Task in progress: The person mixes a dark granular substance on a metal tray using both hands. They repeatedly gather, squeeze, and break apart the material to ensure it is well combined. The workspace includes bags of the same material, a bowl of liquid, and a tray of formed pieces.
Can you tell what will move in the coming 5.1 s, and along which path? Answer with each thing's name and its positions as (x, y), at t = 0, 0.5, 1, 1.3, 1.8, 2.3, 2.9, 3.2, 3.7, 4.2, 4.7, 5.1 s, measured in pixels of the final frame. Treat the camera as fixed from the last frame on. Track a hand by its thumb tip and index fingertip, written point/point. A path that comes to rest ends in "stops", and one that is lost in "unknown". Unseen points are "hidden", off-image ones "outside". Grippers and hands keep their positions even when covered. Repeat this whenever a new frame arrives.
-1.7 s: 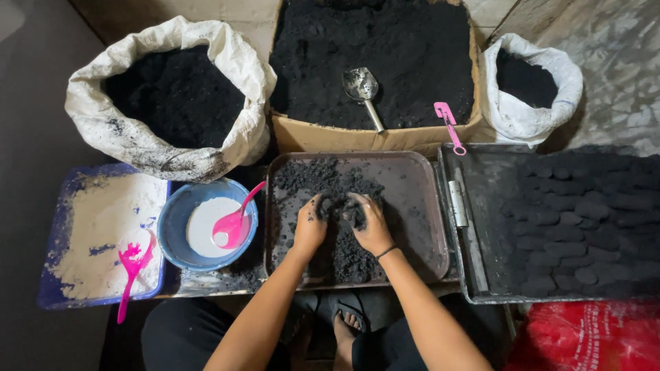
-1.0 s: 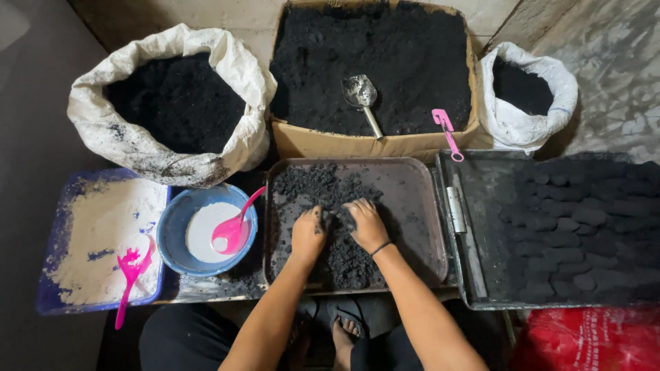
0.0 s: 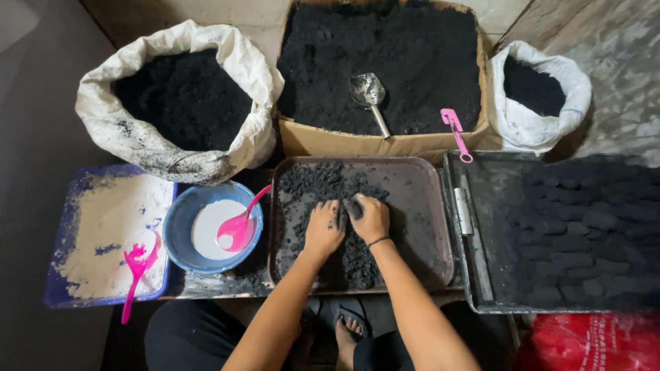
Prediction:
left hand: (343, 213)/(341, 208) (354, 234)/(349, 208) (352, 221)/(331, 179) (354, 219)/(342, 194) (365, 236)/(346, 190) (365, 230)/(348, 199) (337, 222)/(338, 213) (346, 225)/(331, 199) (317, 285)/(310, 218) (316, 261)/(319, 209) (328, 249)/(322, 206) (324, 233)/(326, 208)
right hand: (353, 210)/(354, 203) (378, 208)/(378, 192) (352, 212)/(368, 185) (357, 208)/(364, 185) (351, 213)/(361, 183) (353, 212)/(362, 192) (350, 227)/(355, 201) (359, 227)/(356, 208) (368, 264)/(382, 207) (370, 268)/(384, 212) (369, 244)/(379, 206) (370, 243)/(375, 212)

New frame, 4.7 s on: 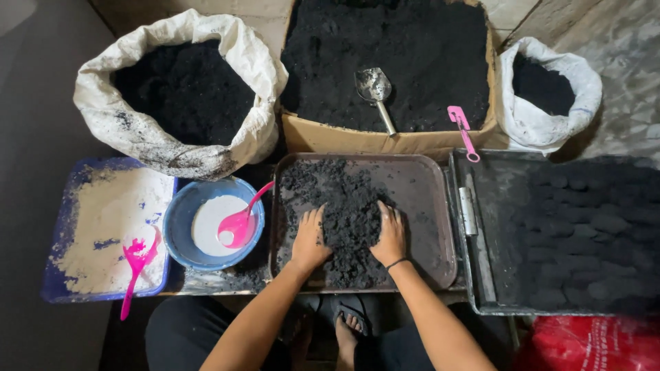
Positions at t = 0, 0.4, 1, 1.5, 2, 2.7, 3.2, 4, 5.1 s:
left hand: (329, 247)/(323, 203) (325, 230)/(327, 205) (334, 254)/(322, 200) (351, 247)/(342, 199) (337, 225)/(340, 198) (346, 249)/(345, 196) (346, 208)/(338, 200) (336, 204)/(336, 199) (322, 252)/(323, 199)
right hand: (370, 242)/(381, 204) (371, 241)/(377, 209) (379, 236)/(381, 199) (369, 238)/(355, 192) (365, 224)/(357, 199) (354, 243)/(360, 197) (352, 234)/(350, 195) (350, 235)/(351, 198) (365, 261)/(376, 203)

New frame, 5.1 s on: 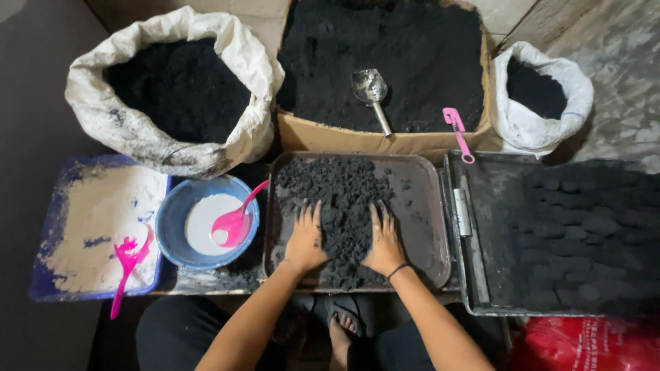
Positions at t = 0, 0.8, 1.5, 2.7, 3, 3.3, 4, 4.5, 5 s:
left hand: (319, 252)/(320, 198) (319, 231)/(322, 206) (321, 239)/(323, 206) (311, 182)/(291, 168) (312, 180)/(292, 162) (315, 180)/(313, 171) (310, 164)/(298, 153) (345, 189)/(324, 162) (343, 230)/(332, 193)
right hand: (361, 261)/(373, 203) (360, 233)/(357, 207) (360, 234)/(361, 202) (401, 188)/(411, 179) (377, 173)/(387, 166) (365, 178)/(359, 167) (350, 159)/(351, 156) (324, 176)/(326, 165) (336, 229)/(331, 204)

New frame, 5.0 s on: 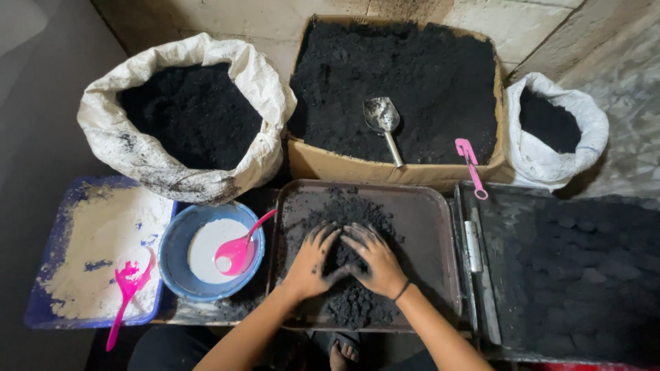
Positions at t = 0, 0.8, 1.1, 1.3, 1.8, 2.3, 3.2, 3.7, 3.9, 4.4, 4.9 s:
damp black granular mixture: (345, 258) (349, 259) (347, 261) (343, 261) (346, 261) (351, 256) (351, 259) (349, 254) (348, 253) (342, 244) (343, 249)
left hand: (352, 267)/(341, 227) (357, 287)/(329, 231) (356, 284)/(330, 232) (350, 285)/(330, 232) (347, 273)/(333, 235) (348, 257)/(335, 227) (320, 319)/(332, 254) (328, 279)/(326, 234) (328, 314)/(325, 244) (340, 301)/(321, 239) (327, 261)/(322, 229)
right hand: (344, 264)/(340, 238) (333, 208)/(345, 189) (335, 224)/(342, 211) (341, 253)/(341, 227) (352, 250)/(344, 235) (354, 264)/(367, 232) (369, 321)/(379, 265) (368, 284)/(374, 243) (387, 319)/(374, 263) (355, 283)/(357, 233) (359, 254)/(359, 229)

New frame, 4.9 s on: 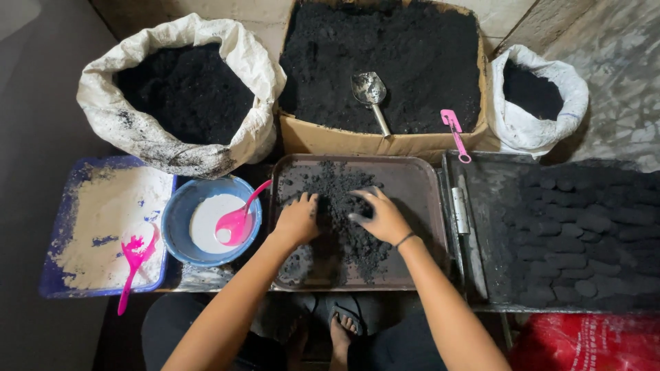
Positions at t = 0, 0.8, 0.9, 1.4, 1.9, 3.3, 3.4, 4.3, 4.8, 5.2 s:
left hand: (321, 228)/(315, 198) (329, 233)/(325, 209) (330, 231)/(324, 211) (328, 238)/(323, 208) (333, 225)/(333, 199) (338, 243)/(324, 189) (317, 248)/(318, 191) (330, 235)/(319, 198) (331, 223)/(321, 203) (321, 225)/(325, 197)
right hand: (350, 216)/(349, 193) (343, 224)/(351, 204) (343, 222)/(350, 209) (347, 226)/(353, 203) (341, 234)/(352, 192) (346, 249)/(364, 199) (343, 253)/(365, 196) (354, 223)/(360, 199) (360, 224)/(358, 203) (364, 223)/(367, 189)

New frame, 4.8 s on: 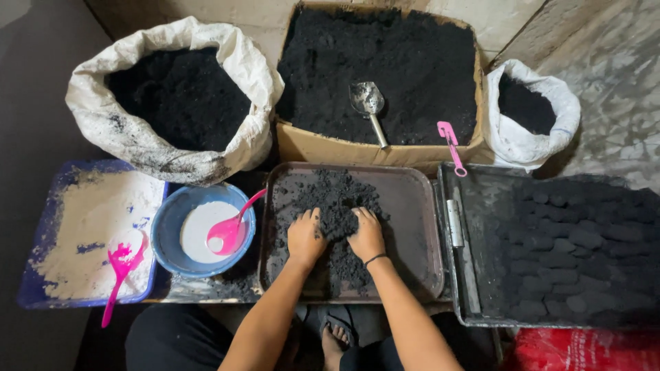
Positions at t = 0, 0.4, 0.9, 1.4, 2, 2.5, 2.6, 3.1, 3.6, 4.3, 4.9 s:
left hand: (324, 231)/(315, 210) (314, 234)/(319, 206) (306, 276)/(298, 211) (340, 259)/(303, 210) (333, 257)/(316, 222) (326, 240)/(320, 230) (318, 241)/(313, 233) (321, 218)/(319, 206) (328, 232)/(321, 211) (311, 268)/(309, 206) (318, 246)/(311, 214)
right hand: (354, 233)/(353, 212) (358, 232)/(361, 199) (357, 283)/(374, 219) (351, 271)/(368, 216) (345, 260)/(354, 222) (357, 241)/(356, 219) (364, 241)/(360, 218) (346, 213)/(359, 199) (362, 208)/(371, 199) (347, 260)/(361, 203) (346, 249)/(352, 215)

